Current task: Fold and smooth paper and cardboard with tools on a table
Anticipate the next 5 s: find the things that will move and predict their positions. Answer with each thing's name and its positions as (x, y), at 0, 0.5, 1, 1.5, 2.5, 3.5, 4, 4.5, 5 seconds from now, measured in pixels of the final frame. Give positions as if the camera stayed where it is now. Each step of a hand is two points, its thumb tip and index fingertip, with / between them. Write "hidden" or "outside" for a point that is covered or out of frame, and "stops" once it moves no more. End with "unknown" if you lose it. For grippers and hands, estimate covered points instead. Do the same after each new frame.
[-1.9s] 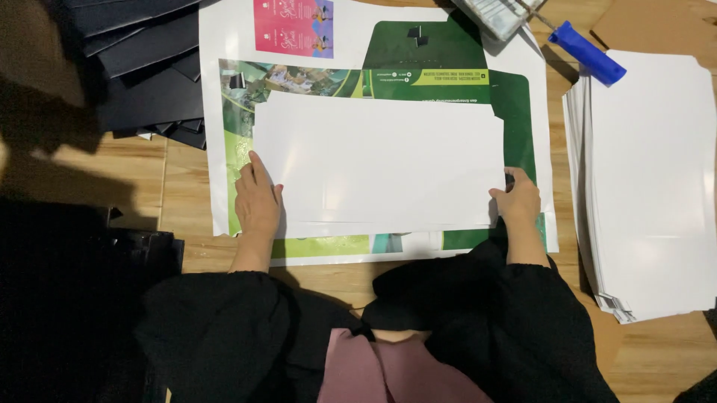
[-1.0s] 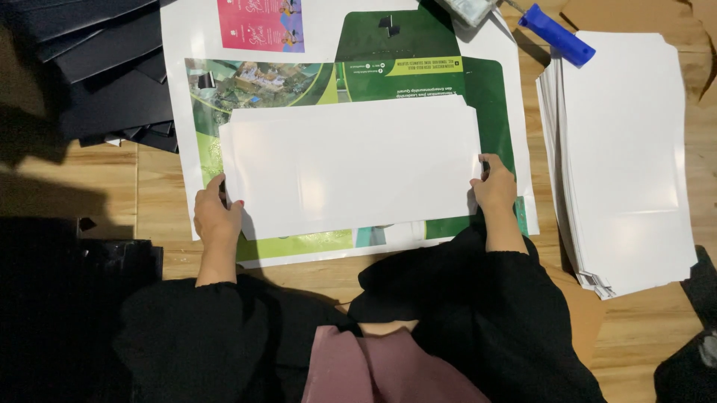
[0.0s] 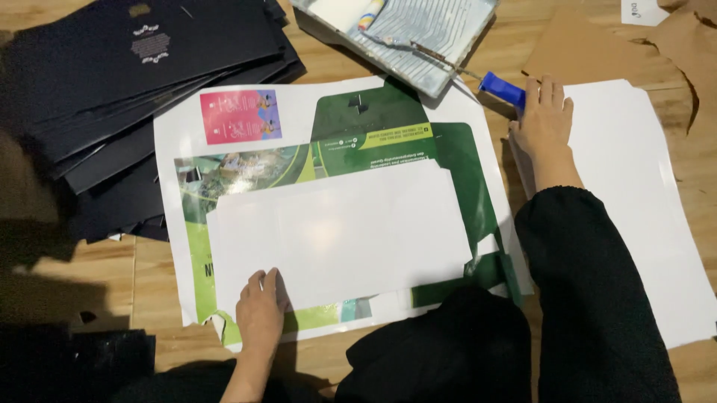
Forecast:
blue-handled glue roller: (462, 72) (436, 55) (446, 88) (471, 126) (408, 275) (343, 249) (306, 275) (330, 306) (282, 361)
left hand: (275, 305)/(272, 273) (270, 311)/(267, 279) (266, 311)/(268, 277) (281, 284)/(271, 265) (232, 312)/(229, 280) (228, 310)/(216, 279) (242, 315)/(213, 295) (233, 319)/(209, 296) (203, 303)/(213, 294)
right hand: (513, 127)/(532, 83) (483, 101)/(478, 70) (508, 129)/(490, 89) (567, 172)/(552, 120) (534, 265)/(483, 246) (445, 228)/(444, 213) (405, 254)/(409, 230) (421, 290)/(383, 262) (365, 334)/(337, 316)

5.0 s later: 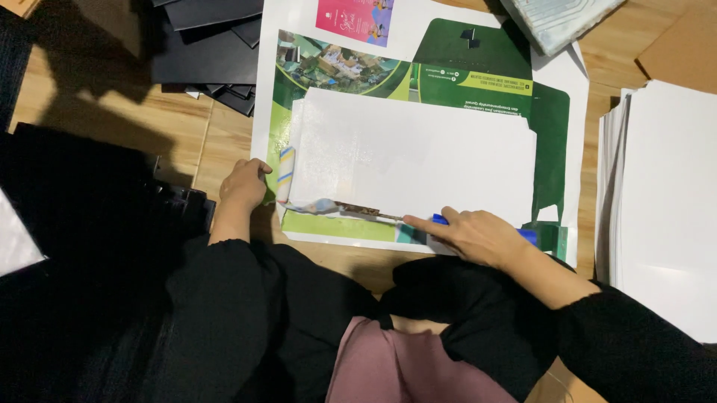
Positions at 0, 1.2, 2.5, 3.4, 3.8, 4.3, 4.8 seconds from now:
blue-handled glue roller: (403, 219) (486, 229) (515, 174) (650, 250) (647, 237) (546, 242) (508, 243)
left hand: (257, 177)/(267, 173) (318, 197)/(332, 164) (328, 197)/(338, 181) (314, 209)/(333, 181) (314, 207)/(331, 181) (319, 203)/(327, 172) (330, 221)/(321, 150)
right hand: (442, 237)/(415, 216) (519, 256)/(493, 227) (545, 205)/(525, 178) (684, 291)/(664, 250) (664, 265)/(666, 222) (591, 262)/(593, 238) (558, 254)/(564, 236)

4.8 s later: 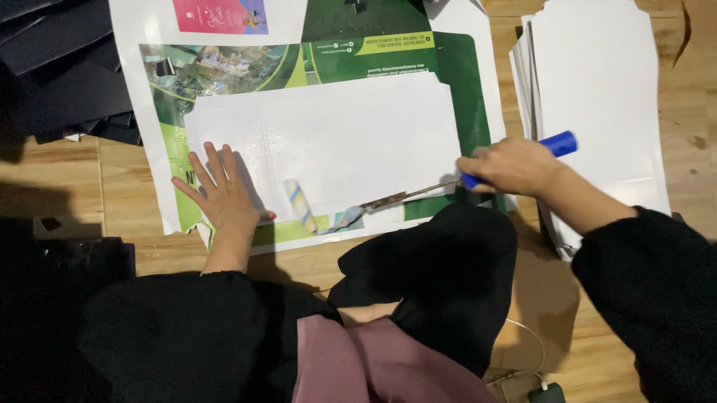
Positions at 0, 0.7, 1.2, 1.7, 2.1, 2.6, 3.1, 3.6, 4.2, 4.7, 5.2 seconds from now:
blue-handled glue roller: (431, 188) (566, 171) (579, 174) (479, 163) (611, 158) (588, 149) (410, 119) (392, 94) outside stops
left hand: (265, 214)/(226, 146) (273, 218)/(219, 142) (273, 216)/(219, 139) (263, 214)/(221, 139) (271, 216)/(219, 141) (274, 216)/(216, 143) (264, 214)/(214, 145) (266, 220)/(243, 152) (187, 185)/(197, 197) (240, 172)/(237, 183) (252, 195)/(227, 155)
right hand: (477, 186)/(480, 167) (613, 182)/(612, 164) (620, 190)/(627, 174) (518, 175)/(516, 154) (641, 174)/(652, 158) (613, 166)/(627, 153) (444, 140)/(444, 115) (427, 119)/(434, 99) outside (561, 289)/(600, 296) (553, 301)/(577, 310)

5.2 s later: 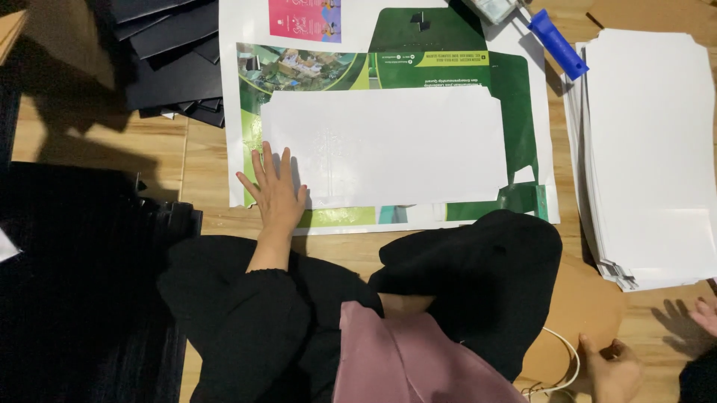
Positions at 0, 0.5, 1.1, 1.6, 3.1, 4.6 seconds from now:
brown cardboard sheet: (574, 319) (571, 319) (571, 327) (587, 322) (370, 138) (367, 127)
left hand: (300, 188)/(286, 149) (302, 191)/(285, 153) (303, 190)/(285, 154) (306, 182)/(288, 148) (321, 132)/(319, 105) (313, 146)/(310, 132)
right hand: (585, 334)/(611, 347) (576, 341)/(602, 361) (606, 355)/(624, 371) (616, 364)/(623, 363) (443, 166)/(467, 135) (417, 148)/(424, 144)

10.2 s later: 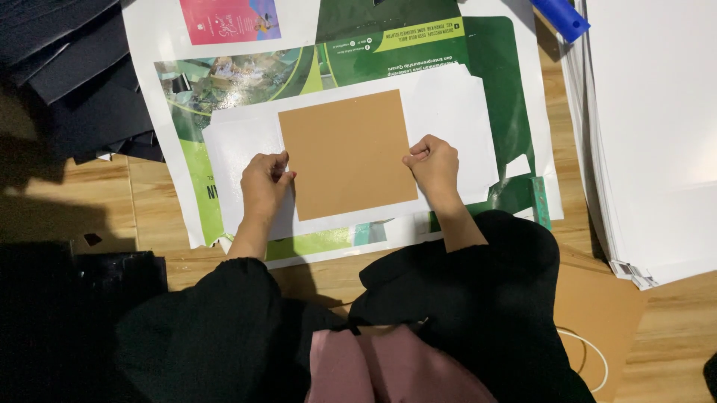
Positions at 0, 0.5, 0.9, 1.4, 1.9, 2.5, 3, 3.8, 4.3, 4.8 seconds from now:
left hand: (291, 173)/(286, 161) (295, 178)/(307, 155) (332, 157)/(316, 132) (332, 163)/(313, 131) (269, 181)/(263, 124) (264, 178)/(265, 124) (263, 177)/(264, 124) (263, 177)/(266, 124) (280, 150)/(265, 109) (383, 138)/(382, 106)
right hand: (407, 162)/(413, 155) (409, 160)/(413, 150) (341, 141)/(361, 102) (341, 149)/(360, 110) (310, 160)/(307, 118) (312, 158)/(302, 115) (312, 158)/(302, 115) (315, 156)/(304, 110) (443, 171)/(448, 148) (440, 178)/(447, 132)

